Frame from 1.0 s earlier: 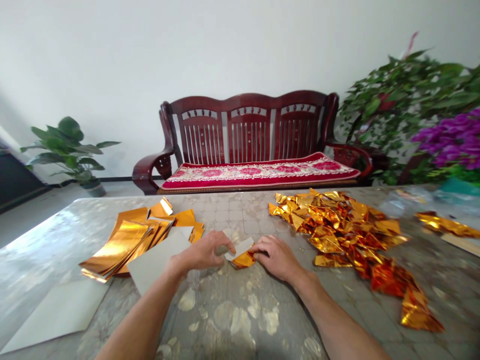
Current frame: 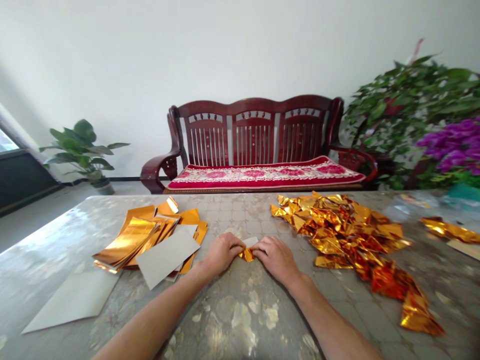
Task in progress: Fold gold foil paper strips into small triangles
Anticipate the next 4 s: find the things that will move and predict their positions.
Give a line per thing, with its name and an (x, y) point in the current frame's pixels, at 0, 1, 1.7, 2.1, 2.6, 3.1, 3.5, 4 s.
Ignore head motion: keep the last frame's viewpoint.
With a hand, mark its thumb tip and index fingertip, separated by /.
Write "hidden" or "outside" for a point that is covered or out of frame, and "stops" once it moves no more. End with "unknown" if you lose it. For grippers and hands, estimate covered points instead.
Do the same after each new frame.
left hand: (241, 247)/(245, 248) (245, 270)/(251, 260) (248, 273)/(255, 261) (248, 275)/(254, 262) (252, 274)/(254, 260) (255, 278)/(255, 261) (252, 274)/(256, 264) (243, 257)/(245, 252)
right hand: (254, 251)/(250, 250) (253, 254)/(250, 251) (254, 248)/(253, 248) (252, 247)/(254, 248) (255, 242)/(252, 241) (256, 242)/(251, 237) (259, 244)/(248, 235) (257, 250)/(255, 247)

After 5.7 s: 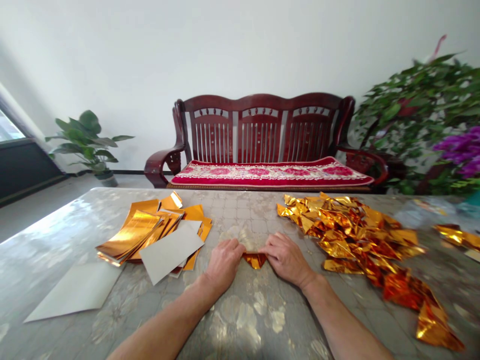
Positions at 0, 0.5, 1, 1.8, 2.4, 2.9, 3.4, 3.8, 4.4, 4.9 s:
small folded gold foil paper: (255, 260) (255, 260) (255, 260) (257, 266) (257, 251) (257, 250) (256, 250) (255, 251) (250, 248) (255, 244)
left hand: (242, 251)/(241, 257) (242, 262)/(242, 263) (241, 271)/(251, 257) (254, 260)/(247, 253) (248, 254)/(245, 258) (252, 251)/(257, 253) (251, 249)/(253, 256) (253, 252)/(253, 258) (244, 244)/(248, 243) (250, 249)/(256, 245)
right hand: (265, 251)/(256, 252) (269, 254)/(259, 258) (269, 253)/(264, 257) (266, 255)/(267, 257) (261, 250)/(258, 245) (258, 246)/(258, 251) (257, 246)/(255, 251) (259, 247)/(257, 254) (256, 245)/(254, 245) (257, 242)/(257, 244)

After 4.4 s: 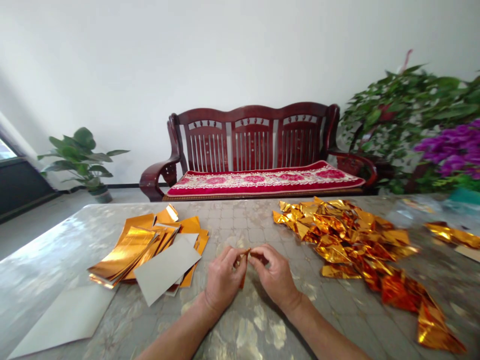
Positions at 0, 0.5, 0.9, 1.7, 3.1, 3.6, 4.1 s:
small folded gold foil paper: (247, 259) (251, 254) (250, 267) (250, 273) (250, 251) (252, 254) (251, 259)
left hand: (241, 256)/(245, 254) (246, 261)/(253, 256) (237, 245)/(241, 249) (249, 259)/(244, 260) (237, 254)/(237, 254) (244, 260)/(247, 257) (244, 260)/(248, 261)
right hand: (253, 256)/(250, 256) (253, 252)/(253, 254) (254, 255)/(250, 258) (253, 260)/(248, 262) (253, 255)/(251, 253) (251, 258)/(253, 258) (253, 253)/(254, 246)

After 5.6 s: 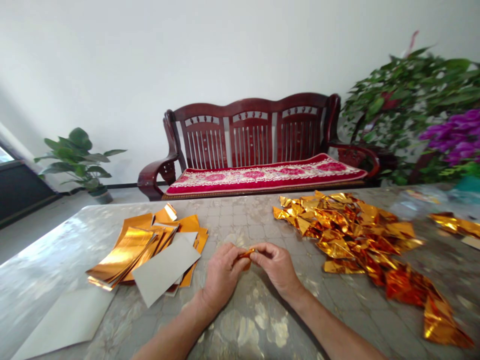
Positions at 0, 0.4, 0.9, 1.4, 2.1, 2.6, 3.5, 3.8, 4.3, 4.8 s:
small folded gold foil paper: (247, 256) (247, 259) (248, 261) (248, 261) (248, 266) stops
right hand: (251, 254)/(249, 252) (250, 254)/(248, 255) (252, 254)/(252, 260) (256, 245)/(253, 255) (253, 250)/(251, 254) (252, 249)/(252, 256) (250, 250)/(251, 252) (249, 250)/(250, 252) (254, 246)/(253, 254) (250, 250)/(252, 254)

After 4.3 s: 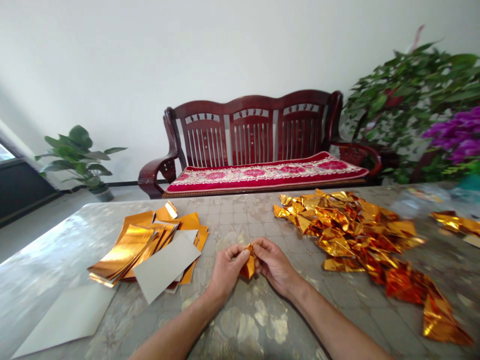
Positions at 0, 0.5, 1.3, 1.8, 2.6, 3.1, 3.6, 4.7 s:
small folded gold foil paper: (249, 263) (249, 265) (250, 267) (248, 264) (248, 270) (247, 266) (255, 247) (256, 252)
left hand: (253, 248)/(253, 260) (251, 251)/(250, 260) (248, 254)/(252, 261) (246, 250)/(248, 254) (248, 249)/(245, 255) (247, 248)/(243, 253) (243, 244)/(243, 240) (249, 252)/(248, 250)
right hand: (254, 244)/(254, 252) (250, 248)/(252, 252) (253, 250)/(254, 255) (251, 248)/(252, 251) (251, 251)/(252, 257) (252, 256)/(248, 253) (262, 236)/(262, 242) (256, 242)/(257, 247)

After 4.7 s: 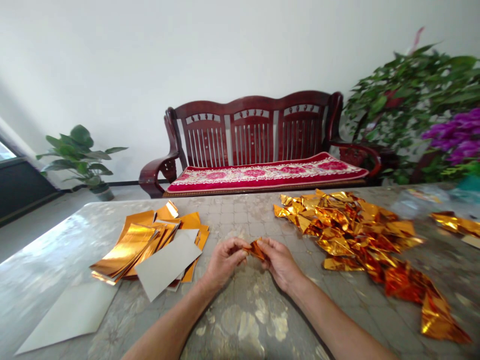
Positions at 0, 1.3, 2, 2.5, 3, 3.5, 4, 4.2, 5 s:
small folded gold foil paper: (257, 251) (248, 249) (248, 250) (250, 256) (254, 261) (253, 262) (254, 272) (257, 278) (246, 244)
left hand: (249, 251)/(249, 249) (239, 245)/(234, 236) (241, 246)/(243, 252) (246, 250)/(244, 252) (247, 246)/(250, 261) (250, 251)/(249, 259) (244, 260)/(248, 265) (244, 263)/(248, 270) (234, 238)/(232, 241)
right hand: (256, 241)/(258, 247) (250, 251)/(247, 245) (250, 249)/(248, 248) (254, 246)/(250, 245) (252, 247)/(253, 253) (252, 249)/(253, 254) (252, 252)/(251, 258) (256, 255)/(256, 262) (263, 240)/(262, 235)

